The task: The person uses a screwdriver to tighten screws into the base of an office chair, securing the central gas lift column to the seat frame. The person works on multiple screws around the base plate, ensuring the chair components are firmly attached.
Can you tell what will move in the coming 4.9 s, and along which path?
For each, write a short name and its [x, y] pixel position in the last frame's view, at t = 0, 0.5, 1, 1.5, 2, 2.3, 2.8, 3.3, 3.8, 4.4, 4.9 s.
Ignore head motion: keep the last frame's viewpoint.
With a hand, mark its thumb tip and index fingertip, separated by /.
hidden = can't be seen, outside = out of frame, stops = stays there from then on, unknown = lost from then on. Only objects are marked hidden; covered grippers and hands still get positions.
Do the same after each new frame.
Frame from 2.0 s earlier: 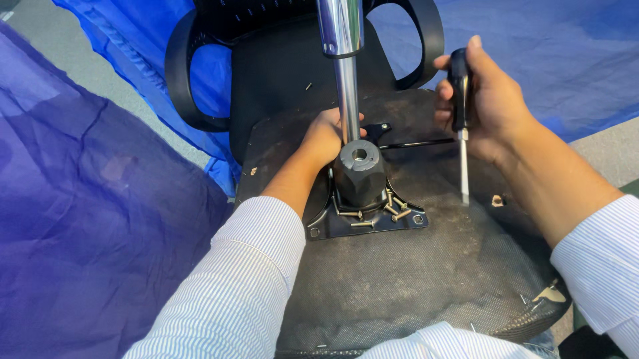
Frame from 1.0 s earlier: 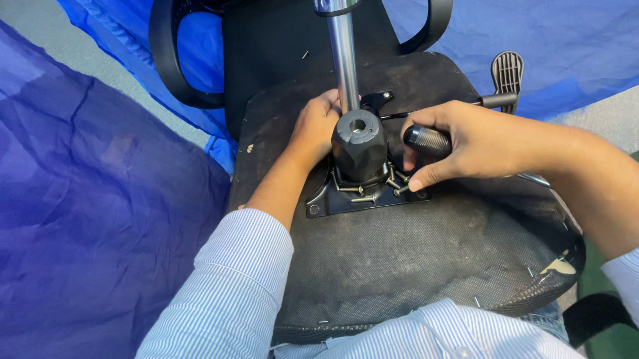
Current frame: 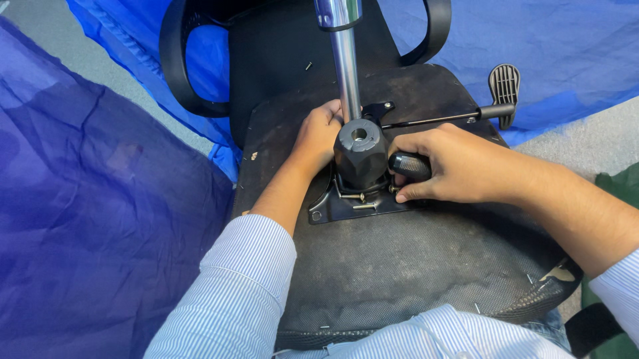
black-handled screwdriver: [417, 168] [425, 161] [461, 125] [476, 138] [490, 113] [436, 102] [437, 101] [426, 105] [434, 92] [424, 49] [410, 47]
small metal screw: [394, 190] [397, 188] [417, 151] [433, 171] [417, 103] [379, 93] [380, 90] [375, 94] hidden hidden hidden
left hand: [345, 108]/[358, 115] [345, 110]/[357, 118] [346, 109]/[356, 116] [330, 94]/[364, 118] [332, 102]/[342, 119] [339, 104]/[347, 125] [370, 97]/[372, 97] [372, 93]/[373, 99] [355, 91]/[364, 92] [348, 85]/[360, 95] [348, 85]/[360, 95]
right hand: [396, 204]/[397, 173] [407, 189]/[404, 169] [427, 156]/[428, 141] [442, 171]/[441, 155] [431, 95]/[439, 77] [393, 81]/[399, 69] [391, 78]/[399, 71] [382, 86]/[389, 75] [403, 46]/[405, 65] [448, 1]/[449, 1] [417, 10]/outside

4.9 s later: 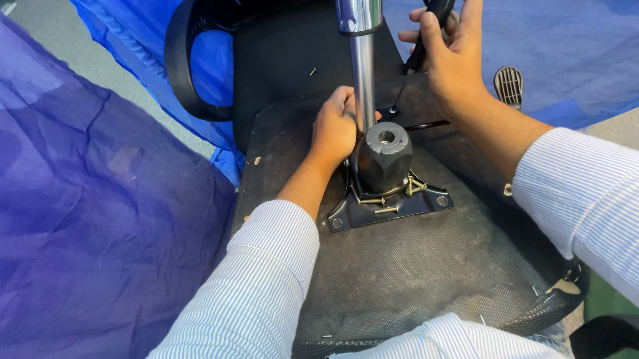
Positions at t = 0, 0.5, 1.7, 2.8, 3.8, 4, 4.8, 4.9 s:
black-handled screwdriver: [417, 55] [414, 59] [414, 58] [411, 51] [410, 47] [405, 52] [342, 103] [343, 102]
small metal screw: hidden hidden hidden hidden [337, 98] [319, 113] [303, 116] [305, 115]
left hand: [356, 92]/[367, 102] [356, 95]/[367, 103] [358, 100]/[367, 109] [357, 97]/[367, 106] [337, 103]/[338, 104] [322, 115]/[322, 117] [302, 118]/[306, 119] [292, 118]/[296, 116]
right hand: [426, 19]/outside [412, 35]/outside [410, 41]/[414, 9] [402, 44]/[410, 2] [403, 38]/outside [401, 40]/[407, 1] [342, 113]/[347, 97] [344, 111]/[350, 99]

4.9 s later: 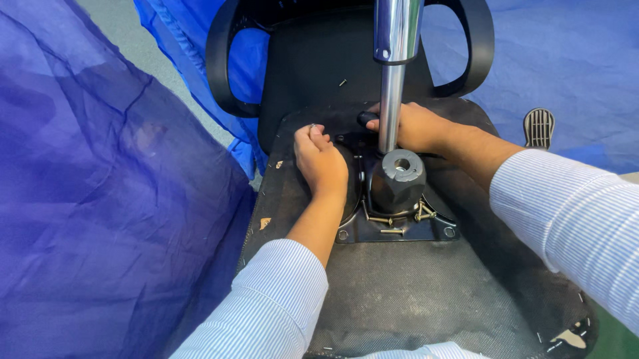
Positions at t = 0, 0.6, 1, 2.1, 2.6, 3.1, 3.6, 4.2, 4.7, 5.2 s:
black-handled screwdriver: [367, 119] [372, 124] [372, 123] [372, 124] [378, 85] [427, 49] [372, 73] [383, 88] [438, 80] [416, 118]
small metal screw: [328, 126] [336, 122] [339, 126] [343, 126] stops
left hand: [316, 128]/[320, 126] [338, 123]/[333, 123] [339, 127]/[336, 129] [344, 129]/[339, 126] [343, 130]/[340, 127] [344, 131]/[341, 127] [343, 132]/[341, 128] [342, 131]/[339, 129] [341, 133]/[340, 130] [347, 134]/[340, 133]
right hand: [368, 128]/[374, 116] [371, 135]/[377, 118] [371, 134]/[378, 117] [371, 134]/[376, 120] [384, 99]/[384, 79] [430, 14]/[447, 4] [390, 41]/[397, 17] [395, 50]/[417, 16] [438, 53]/[460, 20] [385, 148]/[398, 139]

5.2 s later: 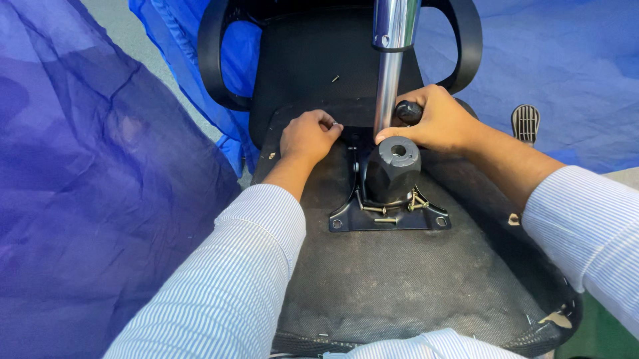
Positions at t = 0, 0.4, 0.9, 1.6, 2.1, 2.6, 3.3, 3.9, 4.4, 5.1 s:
black-handled screwdriver: [408, 112] [406, 119] [415, 115] [323, 80] [320, 34] [312, 54] [320, 54] [315, 48] [330, 114] hidden
right hand: [379, 140]/[391, 132] [381, 142]/[388, 138] [383, 135]/[391, 122] [315, 107]/[292, 70] [296, 40]/[298, 11] [289, 69]/[291, 48] [299, 62]/[304, 35] [300, 44]/[296, 26] [305, 46]/[294, 20] [307, 60]/[303, 27]

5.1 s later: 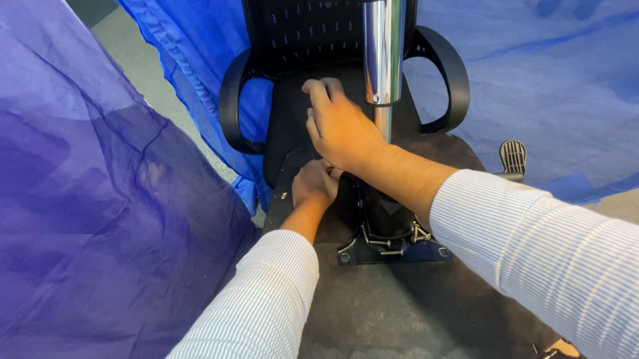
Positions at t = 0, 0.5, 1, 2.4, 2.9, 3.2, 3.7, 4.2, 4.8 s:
right hand: [311, 112]/[307, 86] [313, 114]/[311, 92] [314, 114]/[310, 90] [310, 110]/[305, 80] [310, 116]/[302, 89] [309, 116]/[303, 87] [312, 111]/[308, 85] [310, 112]/[303, 85] [306, 119]/[300, 97]

